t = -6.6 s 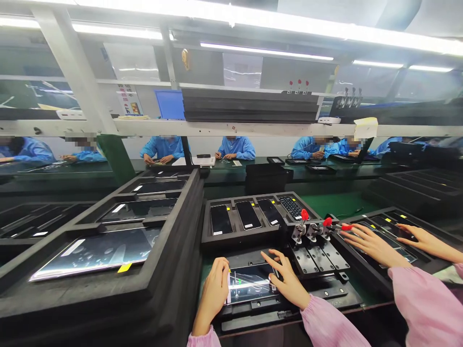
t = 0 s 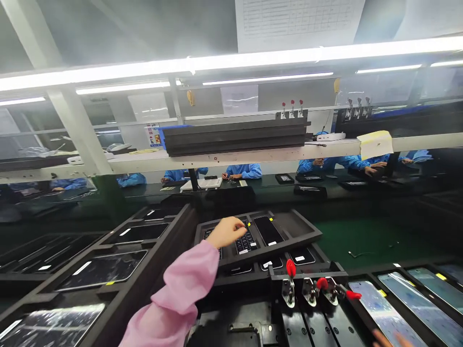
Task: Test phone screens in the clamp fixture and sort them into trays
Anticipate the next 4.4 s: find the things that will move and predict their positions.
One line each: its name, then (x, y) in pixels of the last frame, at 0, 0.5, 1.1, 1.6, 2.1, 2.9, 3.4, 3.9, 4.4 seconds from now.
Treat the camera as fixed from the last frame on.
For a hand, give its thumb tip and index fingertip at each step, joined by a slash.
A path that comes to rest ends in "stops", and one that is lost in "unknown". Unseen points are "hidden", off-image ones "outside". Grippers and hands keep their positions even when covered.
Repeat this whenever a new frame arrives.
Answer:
smartphone with yellow tab: hidden hidden (332, 331) (228, 233) (233, 242) stops
smartphone with yellow tab and two white labels: (245, 241) (234, 245) (236, 243) (158, 277) (158, 315) outside outside outside outside
smartphone with yellow tab: (268, 230) (264, 242) stops
black foam tray: (260, 238) (251, 247) stops
left hand: (241, 223)/(239, 223) (239, 273)/(237, 267) (238, 232)/(229, 226) (173, 274)/(126, 259) (170, 309)/(131, 282) (188, 308)/(185, 287) (189, 316)/(194, 292) (201, 325)/(203, 299) (203, 327)/(207, 301)

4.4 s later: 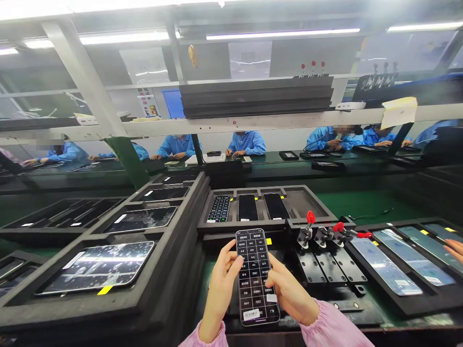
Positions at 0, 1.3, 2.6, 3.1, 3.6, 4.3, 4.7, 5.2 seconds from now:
smartphone with yellow tab and two white labels: (257, 276) (258, 298) (270, 83) (334, 53) (302, 59) hidden hidden hidden
smartphone with yellow tab: (276, 206) (276, 206) (276, 206) (276, 206) (276, 206) (276, 206) (274, 203) (271, 188)
left hand: (240, 255)/(237, 241) (233, 279)/(238, 261) unknown
right hand: (269, 286)/(253, 253) (272, 278)/(260, 279) (270, 64)/(263, 78) (331, 50)/(332, 55) (298, 50)/(295, 58) (267, 149)/(265, 148) (265, 202)/(273, 196) (264, 194)/(278, 171)

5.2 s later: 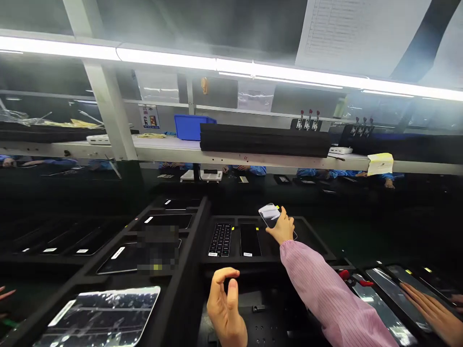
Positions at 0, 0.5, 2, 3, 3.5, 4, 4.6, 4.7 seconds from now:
smartphone with yellow tab: (275, 221) (247, 325) (252, 335) (254, 337) (283, 336) (291, 336) (287, 337) (286, 333)
red-handled toggle clamp: (317, 261) (317, 261) (317, 261) (317, 261) (317, 261) (317, 261) (321, 299) (311, 291)
left hand: (232, 282)/(236, 276) outside (235, 306)/(238, 312) (235, 311)/(237, 317) (261, 318)/(262, 326) (271, 319)/(271, 331) (266, 309)/(269, 316) (268, 317)/(270, 307)
right hand: (269, 228)/(283, 206) outside/(250, 290) outside/(263, 340) (276, 346)/(278, 318) outside/(337, 340) (362, 317)/(353, 308) (324, 324)/(329, 300) (309, 323)/(317, 295)

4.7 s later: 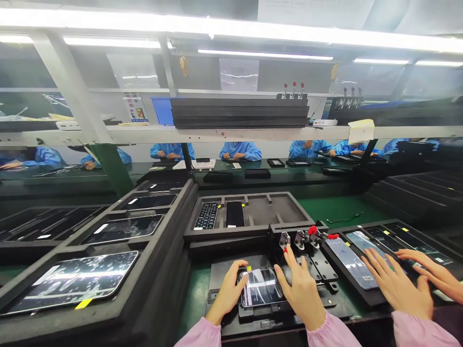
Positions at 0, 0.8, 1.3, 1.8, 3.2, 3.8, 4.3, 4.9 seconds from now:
red-handled toggle clamp: (287, 251) (288, 253) (288, 253) (288, 253) (288, 252) (287, 251) (288, 250) (299, 237)
left hand: (246, 275)/(249, 267) (244, 295)/(249, 263) (243, 279)/(246, 261) (242, 276)/(247, 263) (243, 279)/(247, 267) (247, 323)/(245, 267) stops
right hand: (279, 274)/(287, 250) (386, 280)/(363, 269) unknown

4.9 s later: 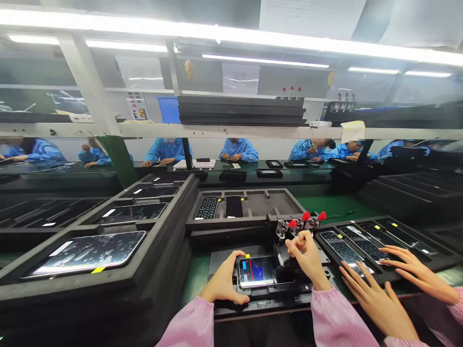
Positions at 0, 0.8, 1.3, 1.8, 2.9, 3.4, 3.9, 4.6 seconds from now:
smartphone with yellow tab: (260, 272) (271, 272) (270, 272) (269, 271) (269, 271) (269, 271) (269, 271) (288, 273)
red-handled toggle clamp: (293, 225) (287, 211) stops
red-handled toggle clamp: (306, 217) (305, 215) (298, 239) (298, 239) (298, 237) (299, 239) (298, 238) (309, 224)
black sliding phone holder plate: (266, 291) (284, 289) (281, 288) (281, 288) (281, 288) (281, 288) (281, 288) (293, 287)
left hand: (245, 301)/(245, 257) (263, 300)/(262, 259) (260, 300)/(260, 261) (261, 301)/(259, 255) (259, 293)/(259, 253) (260, 296)/(260, 254) (258, 298)/(261, 254) (274, 302)/(272, 255)
right hand: (291, 239)/(298, 242) (304, 214)/(304, 211) (298, 251)/(304, 236) (300, 245)/(303, 244) (295, 234)/(300, 242) (294, 235)/(299, 245) (294, 235)/(299, 246) (323, 217)/(329, 209)

